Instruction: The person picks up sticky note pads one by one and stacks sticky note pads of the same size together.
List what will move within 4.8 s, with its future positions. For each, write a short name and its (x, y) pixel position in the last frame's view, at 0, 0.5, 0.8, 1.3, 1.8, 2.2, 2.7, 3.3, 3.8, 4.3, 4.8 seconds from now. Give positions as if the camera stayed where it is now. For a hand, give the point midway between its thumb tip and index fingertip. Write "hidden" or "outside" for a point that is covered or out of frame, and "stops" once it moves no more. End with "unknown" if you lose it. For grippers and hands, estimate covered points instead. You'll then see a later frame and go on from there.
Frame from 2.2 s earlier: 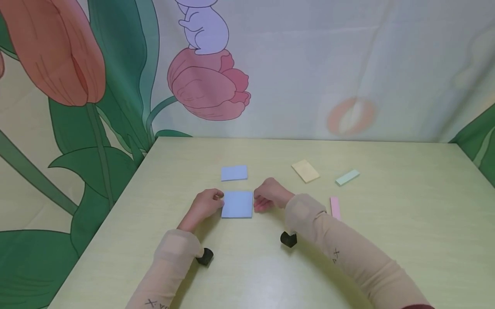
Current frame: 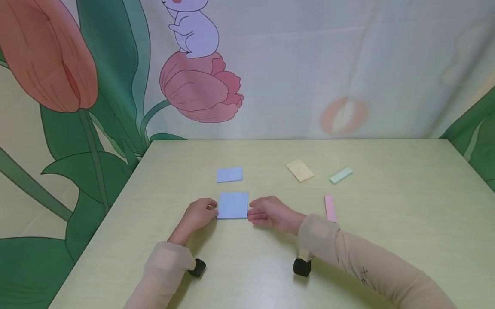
left hand: (215, 202) (218, 200) (232, 197) (229, 184) (227, 187) (227, 188) (227, 188) (227, 188) (228, 187) (232, 187) (237, 187)
right hand: (245, 201) (247, 201) (247, 207) (240, 227) (234, 229) (232, 227) (228, 222) (229, 223) (229, 227) (234, 229) (240, 229)

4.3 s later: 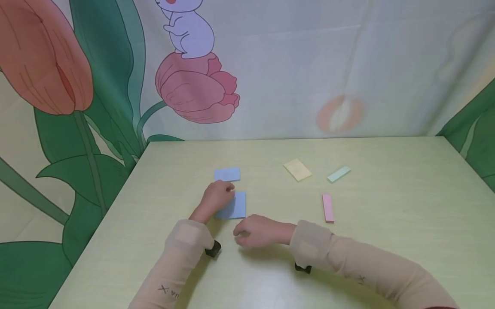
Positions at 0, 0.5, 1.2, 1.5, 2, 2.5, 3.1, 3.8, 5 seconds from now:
left hand: (230, 187) (235, 188) (251, 193) (257, 195) (264, 198) (272, 199) (285, 200) (302, 203) (313, 205)
right hand: (232, 229) (238, 230) (271, 206) (279, 202) (287, 199) (298, 195) (309, 192) (318, 196) (316, 198)

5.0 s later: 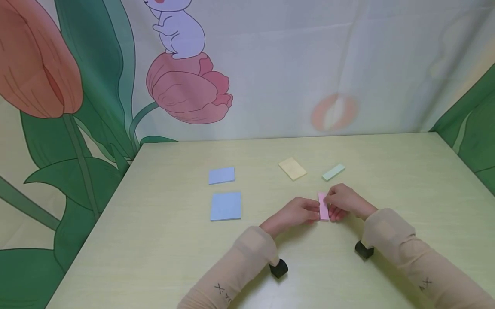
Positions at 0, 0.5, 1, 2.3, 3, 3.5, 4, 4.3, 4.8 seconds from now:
left hand: (308, 205) (306, 200) (299, 183) (307, 177) (310, 176) (310, 178) (310, 178) (310, 179) (306, 174)
right hand: (311, 197) (312, 196) (319, 180) (326, 171) (325, 171) (323, 171) (320, 173) stops

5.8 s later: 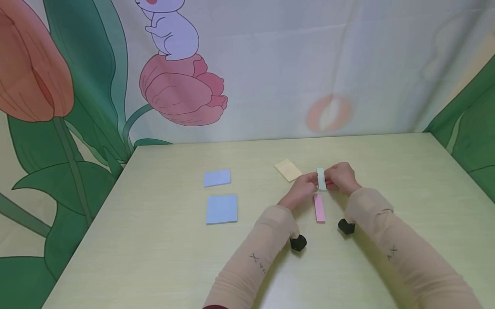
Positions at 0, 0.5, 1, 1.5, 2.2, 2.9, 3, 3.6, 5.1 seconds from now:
narrow light green sticky note pad: (322, 179) (321, 178) (321, 178) (320, 178) (322, 178) (324, 176) (324, 179) (321, 188) (319, 204)
left hand: (303, 177) (296, 178) (297, 189) stops
right hand: (312, 172) (309, 182) (307, 185) (307, 186) (306, 184) (310, 185) (310, 187) (308, 196) (309, 211)

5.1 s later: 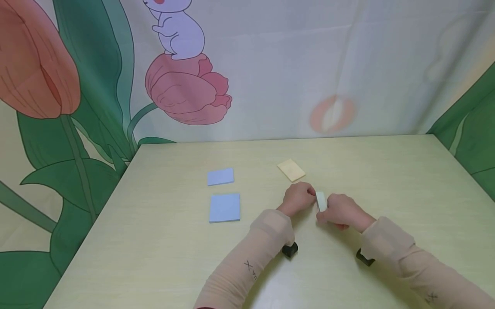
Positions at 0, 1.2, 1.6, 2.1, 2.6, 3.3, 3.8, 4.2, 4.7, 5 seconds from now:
left hand: (302, 192) (300, 190) (302, 190) (299, 192) (298, 207) (302, 209) stops
right hand: (312, 211) (313, 194) (312, 193) (315, 197) (315, 206) (313, 207) (317, 206) (317, 212) (316, 211) (317, 190)

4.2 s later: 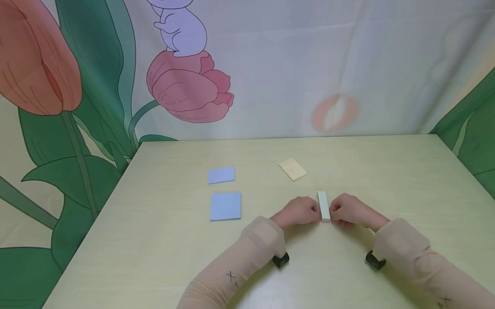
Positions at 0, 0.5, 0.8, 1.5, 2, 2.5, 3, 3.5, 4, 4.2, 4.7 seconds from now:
right hand: (319, 211) (318, 211) (319, 189) (305, 183) (306, 185) (306, 186) (306, 187) (306, 184) (304, 180) (303, 178) (297, 179)

